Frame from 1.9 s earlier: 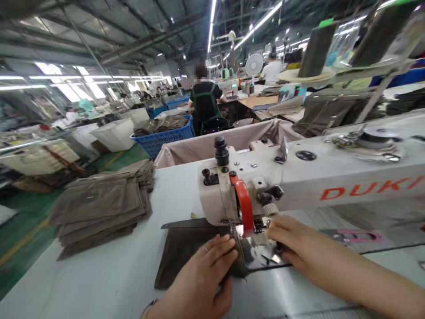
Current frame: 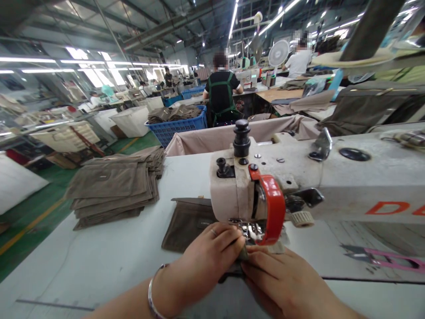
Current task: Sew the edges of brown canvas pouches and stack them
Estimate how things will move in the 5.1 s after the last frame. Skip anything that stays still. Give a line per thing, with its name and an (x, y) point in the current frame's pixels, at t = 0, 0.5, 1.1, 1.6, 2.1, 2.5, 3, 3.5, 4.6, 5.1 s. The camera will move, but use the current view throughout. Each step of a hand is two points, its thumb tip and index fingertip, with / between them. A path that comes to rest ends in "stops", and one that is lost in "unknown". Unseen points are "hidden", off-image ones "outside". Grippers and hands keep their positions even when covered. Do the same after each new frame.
brown canvas pouch: (203, 229) (204, 231) (203, 218) (201, 204) (205, 271) (209, 274) (212, 294) (214, 290) hidden (217, 238)
left hand: (236, 256)/(251, 246) (242, 270)/(253, 268) (235, 250)/(244, 251) unknown
right hand: (253, 273)/(240, 273) (257, 273)/(246, 275) (259, 259)/(245, 253) (256, 255)/(242, 240) (263, 263)/(242, 250) (260, 260)/(243, 249) (238, 285)/(234, 279) outside unknown

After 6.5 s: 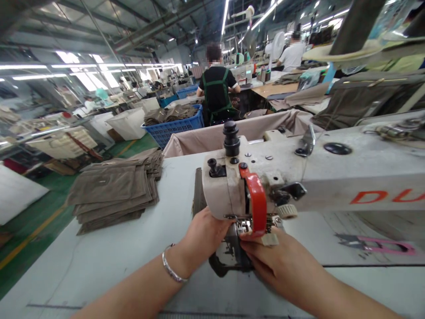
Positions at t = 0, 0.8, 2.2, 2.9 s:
brown canvas pouch: (206, 208) (206, 267) (199, 223) (197, 217)
left hand: (231, 220)/(241, 222) (253, 308)/(252, 276) (238, 249)/(242, 244) (236, 232)/(243, 237)
right hand: (254, 251)/(240, 249) (266, 264)/(252, 270) (258, 247)/(249, 245) (255, 237)/(245, 241)

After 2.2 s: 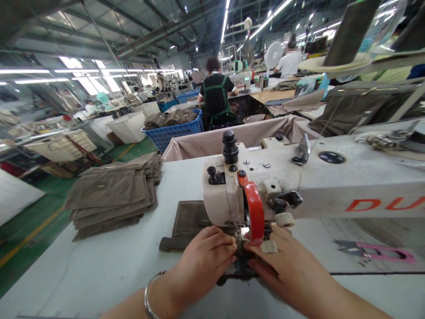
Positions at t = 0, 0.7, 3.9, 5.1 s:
brown canvas pouch: (108, 189) (108, 189) (175, 265) outside
left hand: (238, 255)/(241, 249) (235, 237)/(242, 242) (151, 296)/(157, 269) outside
right hand: (258, 253)/(248, 251) (254, 243)/(245, 246) unknown

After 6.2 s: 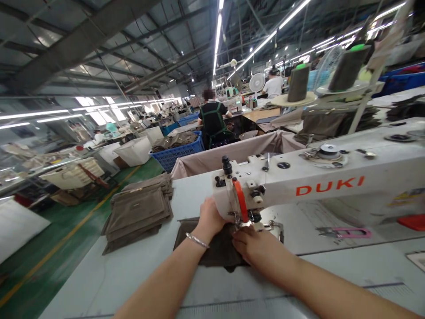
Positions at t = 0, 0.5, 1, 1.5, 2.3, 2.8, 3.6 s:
brown canvas pouch: (209, 244) (211, 250) (210, 248) (210, 247) (212, 248) (212, 232) (211, 231)
left hand: (235, 208)/(231, 205) (232, 245)/(243, 232) (238, 243)/(248, 234) (240, 248)/(246, 235) (241, 264)/(254, 250) (242, 252)/(249, 244) (245, 250)/(250, 248)
right hand: (241, 248)/(237, 249) (251, 257)/(240, 250) (252, 256)/(241, 252) (258, 260)/(242, 256) (259, 275)/(250, 281) (258, 266)/(245, 263) (264, 263)/(251, 261)

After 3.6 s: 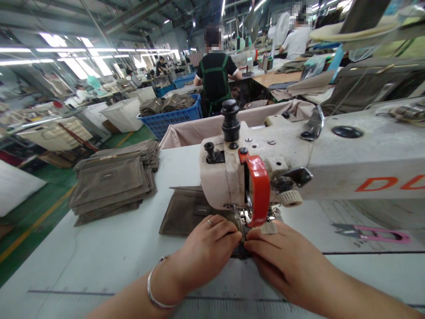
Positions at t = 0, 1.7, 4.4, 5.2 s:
brown canvas pouch: (198, 214) (194, 197) (215, 260) (218, 266)
right hand: (260, 257)/(245, 253) (254, 239)/(240, 227) unknown

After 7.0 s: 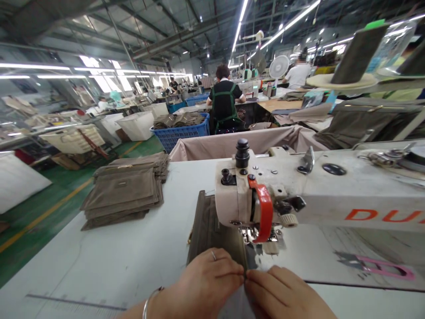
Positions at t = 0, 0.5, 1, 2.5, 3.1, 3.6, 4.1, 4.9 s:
brown canvas pouch: (216, 239) (211, 218) (209, 207) (194, 247) (204, 274) (202, 272) (204, 267) (198, 223)
left hand: (240, 286)/(251, 288) (238, 250)/(242, 252) (233, 234)/(239, 234) (233, 284)/(240, 249) (247, 314)/(244, 288) (236, 309)/(237, 295) (253, 314)/(252, 287) (232, 252)/(239, 244)
right hand: (260, 288)/(245, 284) (258, 264)/(242, 253) (258, 256)/(243, 247) (275, 229)/(281, 240) (264, 273)/(252, 283) (260, 286)/(247, 282) (264, 277)/(245, 275) (265, 253)/(253, 244)

